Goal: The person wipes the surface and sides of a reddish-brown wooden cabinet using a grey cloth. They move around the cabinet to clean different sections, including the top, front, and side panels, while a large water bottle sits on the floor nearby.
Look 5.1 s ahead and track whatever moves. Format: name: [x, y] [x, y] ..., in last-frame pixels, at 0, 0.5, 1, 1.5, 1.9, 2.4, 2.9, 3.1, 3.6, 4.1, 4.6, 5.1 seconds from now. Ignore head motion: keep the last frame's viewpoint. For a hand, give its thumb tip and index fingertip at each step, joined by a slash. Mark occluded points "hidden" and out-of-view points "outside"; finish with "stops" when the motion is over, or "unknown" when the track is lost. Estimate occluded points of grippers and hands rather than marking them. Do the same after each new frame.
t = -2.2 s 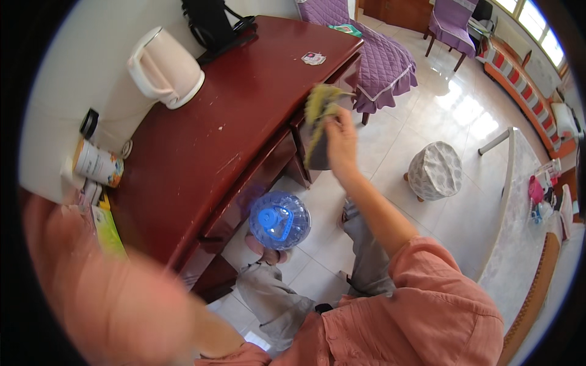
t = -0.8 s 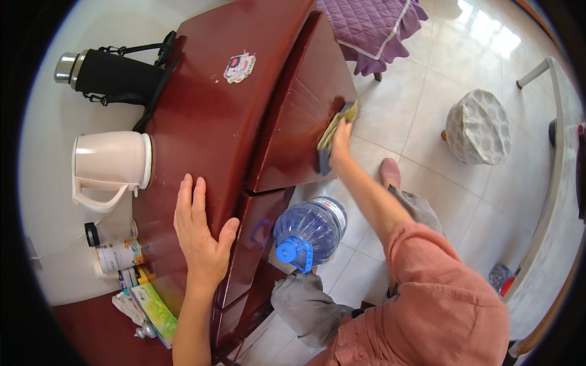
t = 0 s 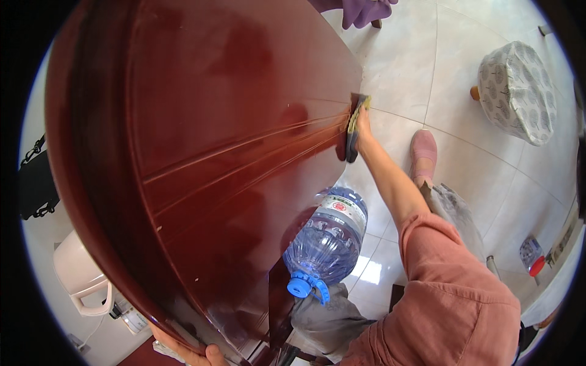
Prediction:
grey and yellow cleaning cloth: [355, 126] [356, 99] [325, 121] [325, 49] [336, 53] [324, 42] [350, 142] [350, 150] [317, 202] [309, 174] [397, 114] [197, 17]
left hand: [218, 348]/[148, 318] [215, 351]/[150, 331] [213, 337]/[154, 307] [207, 341]/[149, 310] [213, 342]/[152, 310] [214, 341]/[151, 310] [210, 349]/[151, 319] [212, 339]/[152, 310] [214, 324]/[160, 303] [208, 323]/[158, 299] [193, 355]/[156, 308] [83, 96]/[88, 80]
right hand: [358, 103]/[348, 102] [361, 84]/[354, 83] [334, 117]/[329, 102] [328, 40]/[332, 23] [344, 29]/[331, 34] [327, 30]/[325, 20] [359, 126]/[350, 125] [348, 147]/[346, 143] [313, 202]/[303, 193] [323, 208]/[312, 159] [415, 112]/[402, 87] [230, 2]/[218, 11]

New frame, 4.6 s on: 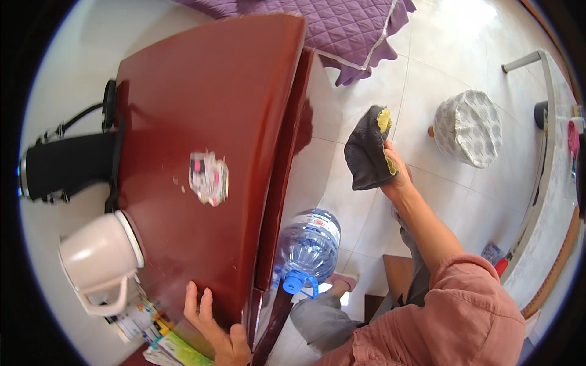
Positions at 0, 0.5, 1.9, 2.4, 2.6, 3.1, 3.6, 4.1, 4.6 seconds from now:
grey and yellow cleaning cloth: [369, 149] [265, 70] [194, 70] [149, 71] [146, 68] [138, 77] [219, 83] [316, 106] [314, 103]
left hand: [234, 319]/[197, 282] [172, 96]/[158, 80] [190, 114]/[170, 89] [193, 116]/[174, 96] [194, 115]/[177, 95] [188, 115]/[178, 109] [177, 142]/[167, 118] [172, 133]/[164, 111] [181, 91]/[168, 74]
right hand: [381, 148]/[374, 131] [293, 70]/[275, 67] [207, 70]/[202, 71] [165, 69]/[163, 69] [162, 67]/[159, 66] [153, 69]/[151, 74] [228, 85]/[228, 88] [313, 110]/[313, 115] [312, 110]/[309, 110]

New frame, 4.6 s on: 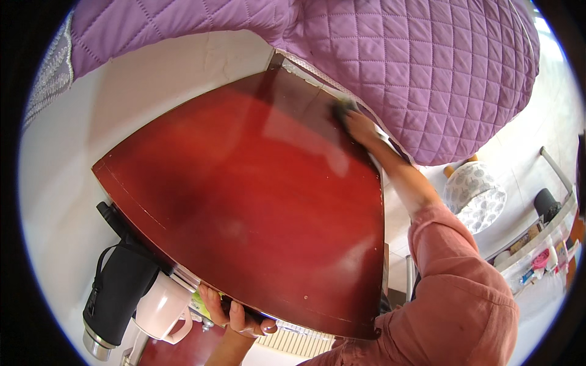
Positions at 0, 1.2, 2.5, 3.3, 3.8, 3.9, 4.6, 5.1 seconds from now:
grey and yellow cleaning cloth: [342, 112] [277, 189] [334, 120] [346, 132] [360, 123] [388, 124] [378, 160] [218, 238]
left hand: [277, 328]/[237, 299] [285, 306]/[249, 289] [289, 311]/[264, 293] [291, 312]/[263, 289] [288, 320]/[266, 295] [287, 320]/[266, 296] [282, 309]/[253, 289] [271, 301]/[235, 283]
right hand: [338, 122]/[335, 118] [299, 209]/[296, 191] [334, 91]/[333, 87] [335, 127]/[338, 123] [360, 121]/[358, 121] [381, 129]/[381, 128] [375, 157]/[376, 153] [262, 262]/[243, 239]

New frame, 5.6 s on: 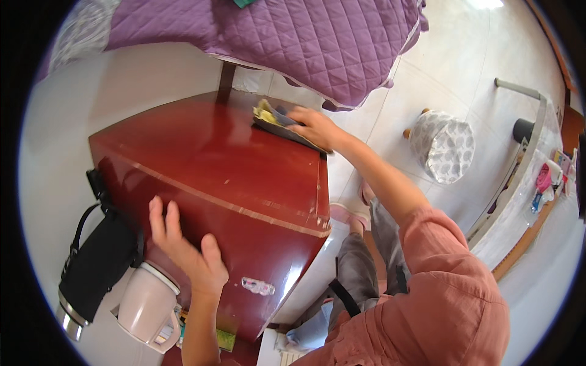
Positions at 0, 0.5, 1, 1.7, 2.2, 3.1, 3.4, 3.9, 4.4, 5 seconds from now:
grey and yellow cleaning cloth: [282, 125] [329, 135] [361, 175] [189, 239] [236, 321] [194, 307] [233, 328] [274, 268] [235, 311] [232, 322]
left hand: [206, 232]/[169, 201] [207, 249]/[162, 211] [213, 224]/[177, 196] [252, 310]/[233, 308] [238, 318]/[225, 318] [241, 320]/[230, 318] [288, 329]/[280, 330] [333, 324]/[332, 323] [359, 309]/[361, 304] [315, 254]/[313, 250]
right hand: [291, 127]/[289, 123] [322, 122]/[323, 118] [358, 174]/[344, 157] [185, 244]/[179, 229] [251, 325]/[240, 323] [199, 308]/[189, 307] [242, 329]/[234, 330] [271, 271]/[264, 261] [232, 311]/[222, 311] [245, 325]/[243, 323]

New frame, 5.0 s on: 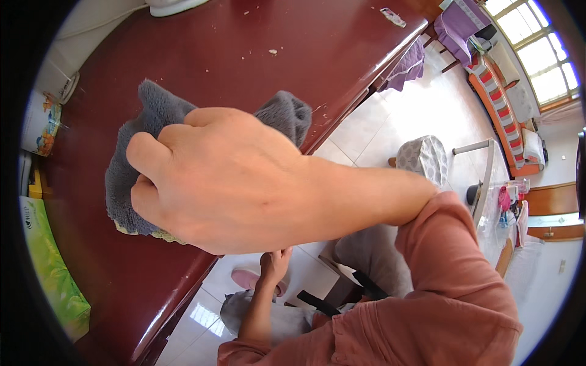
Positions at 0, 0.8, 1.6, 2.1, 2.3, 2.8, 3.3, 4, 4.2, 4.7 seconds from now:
grey and yellow cleaning cloth: [169, 146] [143, 246] [253, 118] [126, 292] [149, 254] [142, 286] [148, 322] [135, 360] [113, 341] [282, 92]
left hand: [290, 248]/[286, 245] [376, 271]/[369, 257] [277, 304]/[275, 303] [243, 311]/[241, 311] [233, 327]/[231, 324] [214, 343]/[214, 341] [217, 345]/[217, 344] [214, 341]/[214, 340] stops
right hand: [179, 204]/[184, 186] [151, 263]/[143, 250] [239, 129]/[246, 104] [138, 315]/[126, 303] [169, 272]/[157, 250] [162, 296]/[141, 294] [171, 318]/[155, 322] [160, 358]/[144, 362] [132, 346]/[128, 346] [303, 110]/[290, 84]

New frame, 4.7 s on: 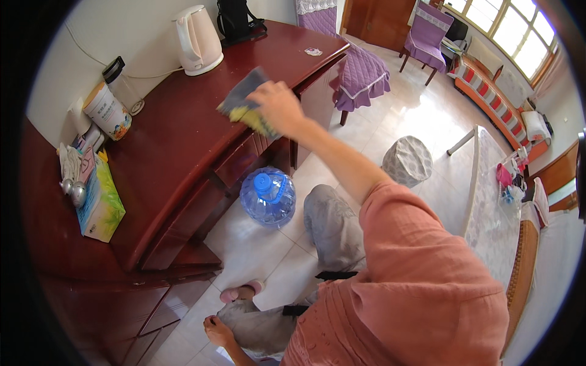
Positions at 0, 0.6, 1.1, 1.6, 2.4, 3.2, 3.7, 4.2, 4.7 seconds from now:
grey and yellow cleaning cloth: [247, 103] [224, 126] [276, 77] [222, 87] [137, 167] [164, 117] [132, 145] [156, 213] [152, 205]
left hand: [213, 317]/[213, 318] [212, 310]/[212, 312] [215, 308]/[215, 310] [216, 308]/[216, 310] [217, 304]/[217, 306] [220, 303]/[220, 305] [219, 306]/[219, 307] [218, 305]/[219, 307] [218, 310]/[218, 312]
right hand: [259, 111]/[250, 99] [244, 133]/[230, 125] [275, 81]/[273, 73] [224, 101]/[222, 93] [145, 180]/[140, 169] [158, 118]/[159, 110] [126, 146]/[123, 138] [173, 209]/[154, 216] [159, 205]/[148, 200]

